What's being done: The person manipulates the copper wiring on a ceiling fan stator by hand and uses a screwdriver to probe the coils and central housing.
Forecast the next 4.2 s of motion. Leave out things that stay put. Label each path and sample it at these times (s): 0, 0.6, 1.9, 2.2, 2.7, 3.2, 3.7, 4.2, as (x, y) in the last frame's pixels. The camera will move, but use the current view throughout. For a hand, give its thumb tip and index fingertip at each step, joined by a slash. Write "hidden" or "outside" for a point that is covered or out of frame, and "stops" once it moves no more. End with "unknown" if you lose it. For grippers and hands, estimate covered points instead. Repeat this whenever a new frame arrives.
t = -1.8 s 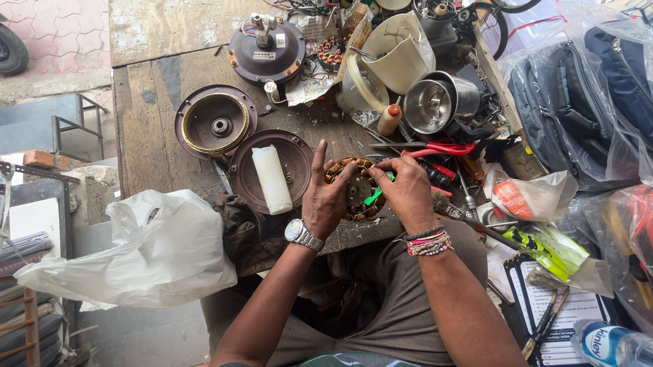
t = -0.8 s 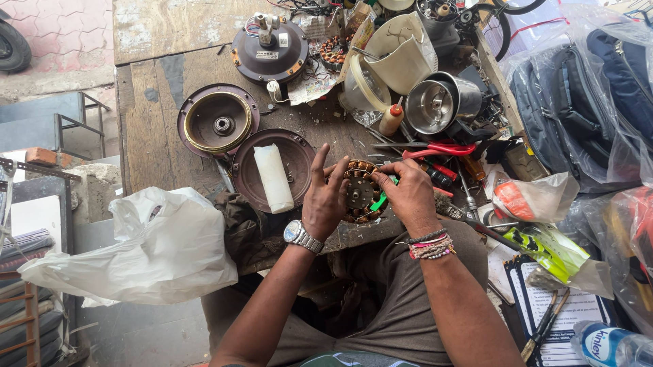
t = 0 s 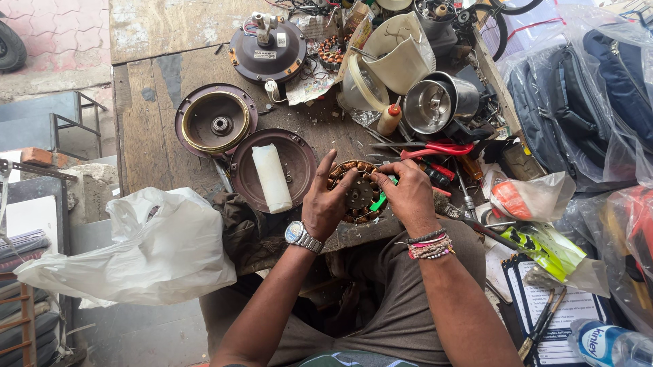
flat bright green plastic cutter: (380, 200) (381, 201) (388, 205) (383, 210) (373, 211) (366, 207) (367, 206) (395, 201)
right hand: (373, 176)/(382, 172) (373, 178)/(382, 173) (385, 174)/(391, 157) (377, 179)/(380, 171) (372, 177)/(375, 175) (373, 176)/(380, 170) (373, 173)/(380, 171) (395, 164)/(390, 160)

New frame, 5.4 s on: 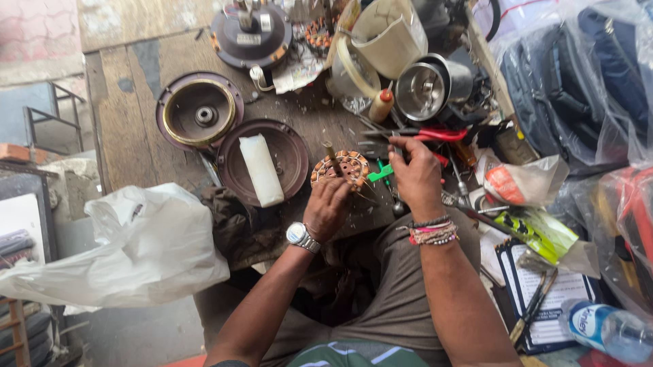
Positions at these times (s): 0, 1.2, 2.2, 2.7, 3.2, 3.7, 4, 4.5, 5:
green-handled screwdriver: (386, 176) (386, 176) (399, 146) (392, 144) (387, 160) (379, 166) (380, 161) (378, 169) (375, 176)
flat bright green plastic cutter: (382, 173) hidden hidden hidden (425, 159) stops
left hand: (347, 198)/(350, 181) (358, 212)/(319, 161) (361, 195)/(322, 148) (363, 195)/(323, 147) stops
right hand: (391, 153)/(393, 141) (393, 152)/(400, 146) (398, 145)/(403, 129) (392, 135)/(397, 130) (380, 176)/(386, 172) (375, 179)/(382, 181) (375, 173)/(381, 176) (374, 185)/(377, 184) (373, 192)/(374, 189)

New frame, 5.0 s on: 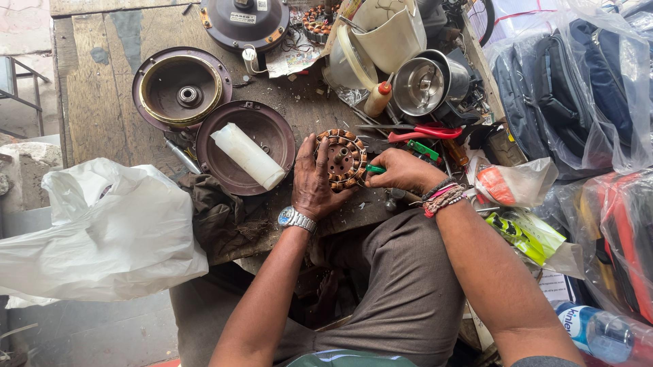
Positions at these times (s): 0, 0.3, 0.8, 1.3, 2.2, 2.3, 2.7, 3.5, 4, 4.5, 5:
green-handled screwdriver: (371, 168) (370, 171) (374, 149) (360, 152) (396, 133) (393, 134) (386, 136) (379, 141) (377, 142) (379, 143) (374, 147)
right hand: (367, 185)/(367, 183) (363, 186)/(365, 184) (367, 158)/(367, 147) (352, 160)/(354, 152) (384, 133)/(389, 140) (384, 131)/(383, 135) (377, 140)/(375, 137) (370, 146)/(368, 142) (370, 147)/(367, 142) (363, 149)/(379, 144) (359, 154)/(376, 147)

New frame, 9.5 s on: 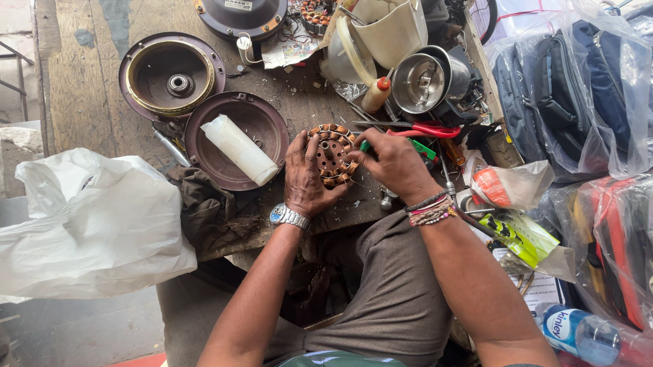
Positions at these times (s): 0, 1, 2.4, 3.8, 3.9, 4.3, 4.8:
green-handled screwdriver: (363, 147) (356, 155) (378, 133) (363, 143) (362, 143) (362, 144) (379, 131)
right hand: (347, 157)/(361, 146) (342, 162)/(353, 149) (361, 133)/(374, 134) (347, 151)/(362, 142) (346, 151)/(361, 141) (346, 152)/(361, 142) (367, 128)/(380, 133)

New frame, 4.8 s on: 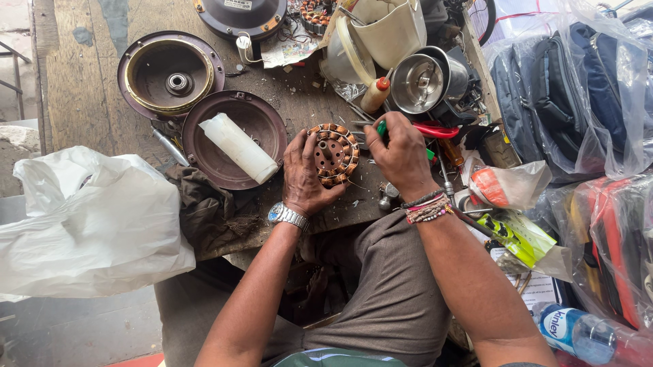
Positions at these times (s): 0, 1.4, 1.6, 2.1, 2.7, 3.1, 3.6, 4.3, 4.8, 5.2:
green-handled screwdriver: (380, 131) (368, 135) (378, 132) (391, 149) (382, 160) (374, 162) (368, 163) (367, 163) (364, 162) (376, 150)
right hand: (367, 128)/(380, 133) (358, 141)/(361, 131) (367, 133)/(371, 123) (384, 149)/(391, 140) (374, 163)/(377, 156) (369, 166)/(370, 158) (363, 170)/(364, 157) (363, 169)/(362, 157) (361, 169)/(361, 157) (368, 154)/(374, 147)

